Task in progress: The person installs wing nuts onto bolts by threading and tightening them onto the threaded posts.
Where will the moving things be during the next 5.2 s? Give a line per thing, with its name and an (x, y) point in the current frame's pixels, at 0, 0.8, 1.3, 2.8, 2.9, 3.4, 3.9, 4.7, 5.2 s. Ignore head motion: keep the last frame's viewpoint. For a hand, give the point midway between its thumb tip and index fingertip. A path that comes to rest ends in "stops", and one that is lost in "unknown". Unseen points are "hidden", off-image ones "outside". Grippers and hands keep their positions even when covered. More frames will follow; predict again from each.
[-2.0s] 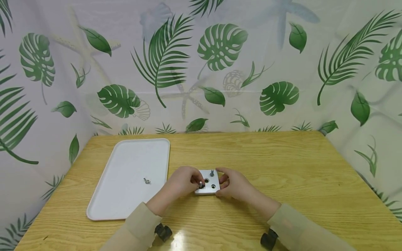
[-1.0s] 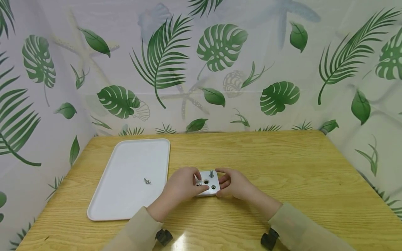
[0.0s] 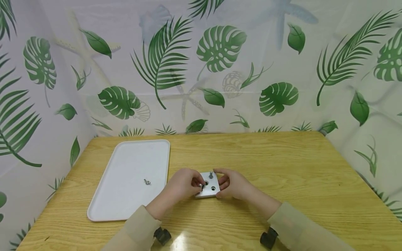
left hand: (209, 182) (210, 178) (208, 180) (207, 181) (207, 181) (207, 181) (188, 177) (162, 174) (154, 171)

